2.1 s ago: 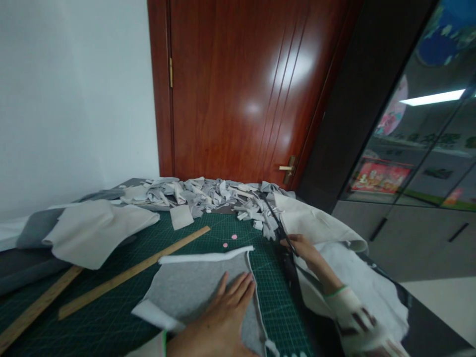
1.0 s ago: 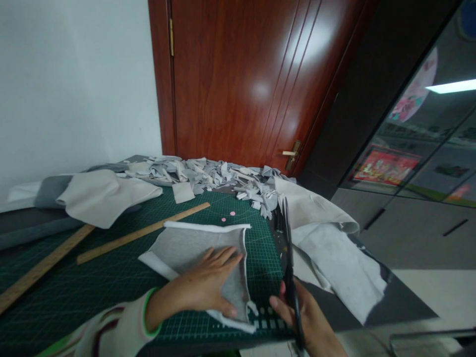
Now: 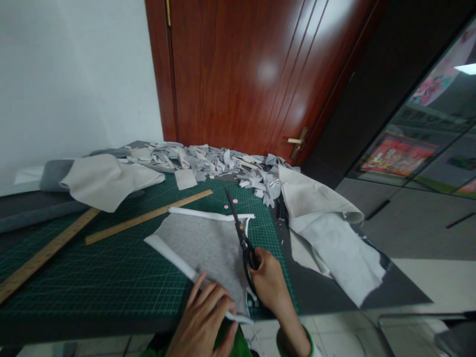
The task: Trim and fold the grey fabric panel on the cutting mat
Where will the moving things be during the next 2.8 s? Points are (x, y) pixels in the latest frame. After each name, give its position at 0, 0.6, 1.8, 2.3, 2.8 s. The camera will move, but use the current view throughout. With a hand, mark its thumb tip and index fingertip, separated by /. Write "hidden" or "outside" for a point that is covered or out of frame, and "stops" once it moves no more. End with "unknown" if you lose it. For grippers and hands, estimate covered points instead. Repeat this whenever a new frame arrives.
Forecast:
grey fabric panel: (207, 251) (210, 250) (209, 249) (214, 259) (217, 261)
black tailor's scissors: (242, 234) (252, 226) (265, 247) (283, 267) (294, 261)
left hand: (227, 318)/(236, 318) (232, 320)/(250, 317) unknown
right hand: (250, 264)/(253, 266) (255, 253)/(258, 257) (260, 288)/(265, 285) (267, 308)/(273, 306) (267, 300)/(278, 297)

